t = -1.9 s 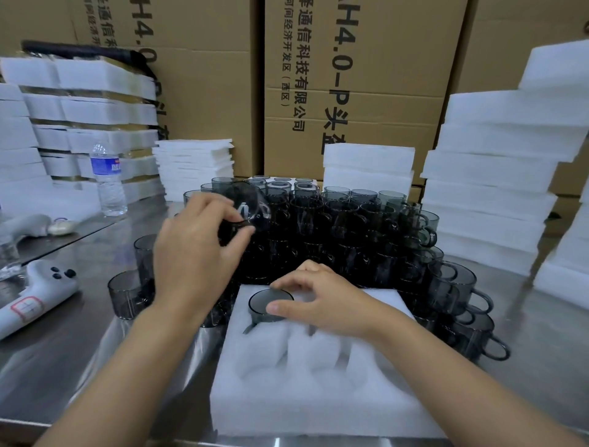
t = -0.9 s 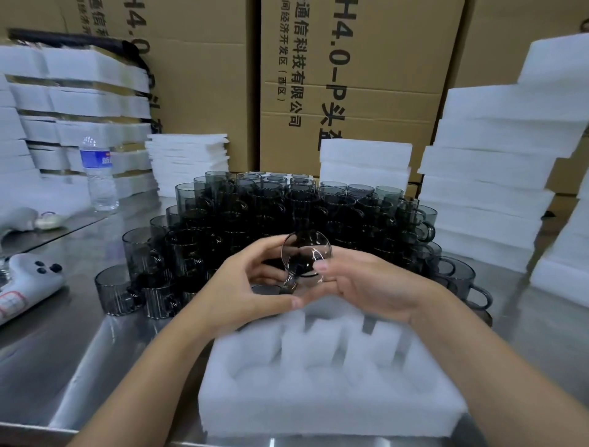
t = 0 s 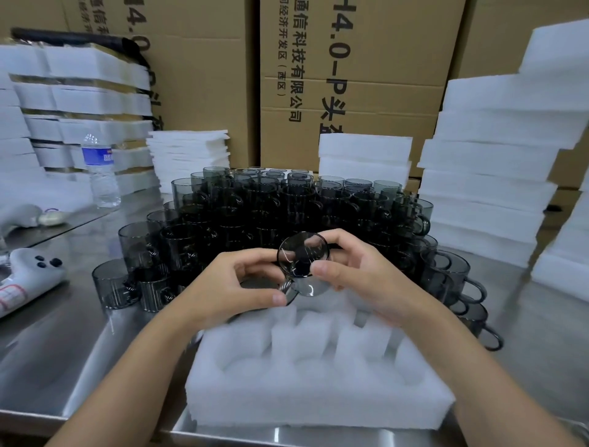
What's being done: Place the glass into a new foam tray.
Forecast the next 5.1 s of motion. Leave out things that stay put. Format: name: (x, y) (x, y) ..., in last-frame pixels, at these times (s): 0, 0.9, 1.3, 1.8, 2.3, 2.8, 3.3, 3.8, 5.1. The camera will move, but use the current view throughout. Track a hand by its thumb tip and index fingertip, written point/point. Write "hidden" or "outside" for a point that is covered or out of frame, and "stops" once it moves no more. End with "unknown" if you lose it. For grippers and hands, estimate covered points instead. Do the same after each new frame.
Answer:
smoky glass mug: (304, 263) (312, 284) (313, 285) (313, 287) (312, 297) stops
smoky glass mug: (419, 217) (419, 217) (419, 217) (419, 217) (419, 217) (419, 217) (422, 222) (367, 203) (301, 267)
left hand: (284, 300)/(297, 257) (290, 299)/(298, 260) (287, 298)/(297, 260) (287, 296)/(296, 264) (284, 295)/(294, 283) (283, 294)/(293, 282) (286, 289)/(291, 283) (280, 289)/(292, 278) (278, 272)/(268, 258)
right hand: (307, 270)/(302, 246) (316, 249)/(308, 265) (316, 254)/(312, 273) (310, 277)/(299, 253) (301, 302)/(296, 276) (422, 216)/(418, 182) (413, 221)/(414, 210) (361, 214)/(363, 205) (328, 277)/(292, 227)

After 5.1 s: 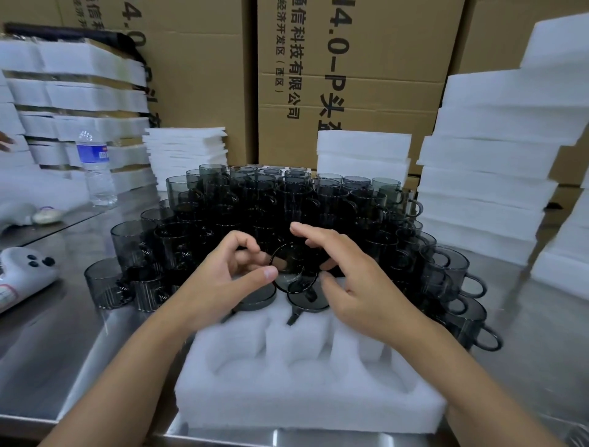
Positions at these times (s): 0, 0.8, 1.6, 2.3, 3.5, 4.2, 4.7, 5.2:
smoky glass mug: (296, 265) (350, 255) (371, 285) (369, 298) (361, 305) stops
left hand: (273, 271)/(263, 256) (275, 283)/(287, 255) (274, 280)/(287, 261) (274, 282)/(288, 267) stops
right hand: (324, 276)/(287, 225) (335, 266)/(336, 215) (367, 294)/(341, 262) (328, 258)/(328, 260) (325, 273)/(315, 280) (349, 233)/(340, 223) (374, 209)/(368, 187) (379, 201)/(379, 192)

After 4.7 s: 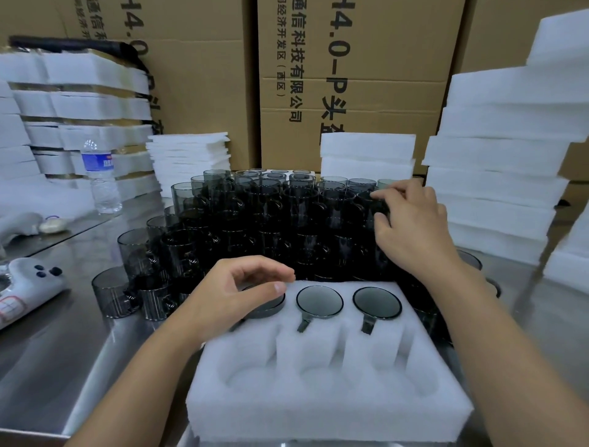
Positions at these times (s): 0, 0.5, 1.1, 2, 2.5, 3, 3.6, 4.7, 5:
smoky glass mug: (387, 212) (390, 212) (319, 207) (291, 261) (297, 283) (290, 266) (284, 261) (273, 299) (269, 298)
left hand: (285, 287)/(295, 274) (284, 287)/(296, 274) (284, 284)/(289, 248) (276, 274)/(274, 247) (282, 291)/(272, 259) (277, 268)/(278, 238) (274, 268)/(277, 242) (268, 297)/(295, 269) (272, 313)/(289, 278)
right hand: (381, 212)/(375, 189) (386, 204)/(386, 193) (334, 219)/(331, 209) (304, 286)/(293, 228) (314, 251)/(311, 236) (317, 249)/(316, 230) (322, 276)/(289, 240) (278, 320)/(281, 270) (301, 258)/(296, 253)

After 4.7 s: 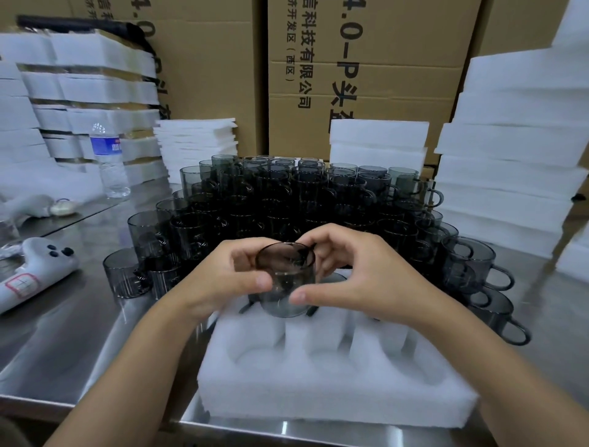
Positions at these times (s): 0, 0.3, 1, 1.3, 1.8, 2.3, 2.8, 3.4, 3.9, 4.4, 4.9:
smoky glass mug: (286, 278) (279, 277) (260, 328) (259, 329) hidden hidden hidden hidden hidden hidden (269, 345)
smoky glass mug: (469, 265) (469, 265) (469, 265) (469, 265) (469, 265) (469, 265) (469, 265) (474, 269) (416, 228) (347, 249) (364, 248)
left hand: (279, 278)/(306, 252) (282, 295)/(299, 261) (261, 390)/(263, 277) (270, 368)/(280, 284) (347, 299)/(326, 234) (354, 331)/(352, 265) (355, 327)/(343, 266) (356, 329)/(343, 271) (352, 323)/(340, 272) (339, 297)/(342, 283) (361, 234)/(368, 246)
right hand: (288, 302)/(291, 253) (312, 241)/(306, 237) (305, 251)/(309, 282) (304, 254)/(304, 280) (327, 218)/(312, 260) (316, 225)/(327, 277) (338, 226)/(357, 255) (432, 272)/(476, 233) (378, 244)/(406, 181) (320, 279)/(336, 224) (327, 273)/(357, 218)

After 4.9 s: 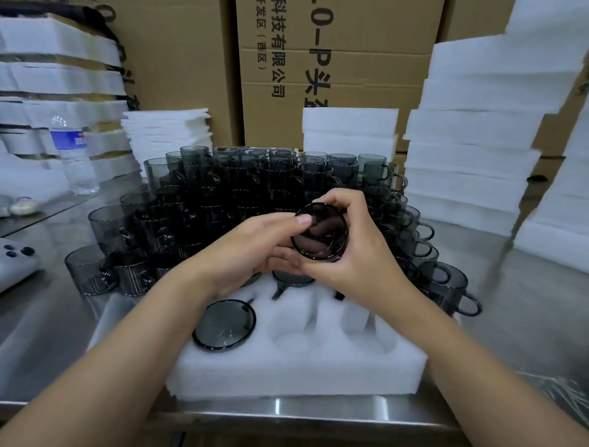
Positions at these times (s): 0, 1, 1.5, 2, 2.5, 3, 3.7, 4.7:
smoky glass mug: (319, 231) (317, 236) (322, 230) (314, 218) (311, 258) (307, 300) (304, 307) (309, 333)
left hand: (320, 218)/(329, 230) (305, 217)/(325, 227) (303, 222)/(314, 212) (301, 233)/(308, 194) (328, 275)/(325, 222) (331, 328)/(337, 250) (330, 332)/(301, 298) (352, 418)/(367, 277)
right hand: (290, 258)/(315, 202) (290, 259)/(307, 205) (294, 251)/(320, 195) (306, 247)/(327, 189) (353, 200)/(324, 200) (359, 194)/(327, 190) (390, 190)/(373, 184) (375, 197)/(347, 219)

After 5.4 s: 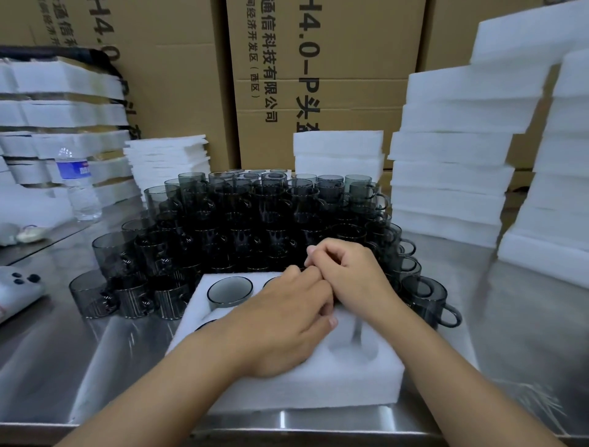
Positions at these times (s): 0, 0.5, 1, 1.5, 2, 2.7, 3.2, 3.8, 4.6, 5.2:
smoky glass mug: (156, 251) (156, 251) (156, 251) (161, 255) (232, 236) (300, 245) (299, 240) (297, 249) (296, 242) (330, 292)
left hand: (340, 314)/(328, 316) (340, 319)/(338, 272) (287, 261)/(285, 252) (176, 271)/(157, 240) (256, 245)/(243, 213) (307, 289)/(282, 218) (285, 255)/(272, 265) (261, 251)/(247, 265) (311, 284)/(286, 228) (344, 325)/(342, 266)
right hand: (307, 248)/(309, 270) (311, 260)/(301, 270) (308, 264)/(297, 271) (309, 265)/(298, 274) (323, 224)/(306, 245) (311, 232)/(311, 235) (311, 238)/(303, 227) (291, 266)/(300, 234) (300, 256)/(307, 235) (367, 205)/(331, 249)

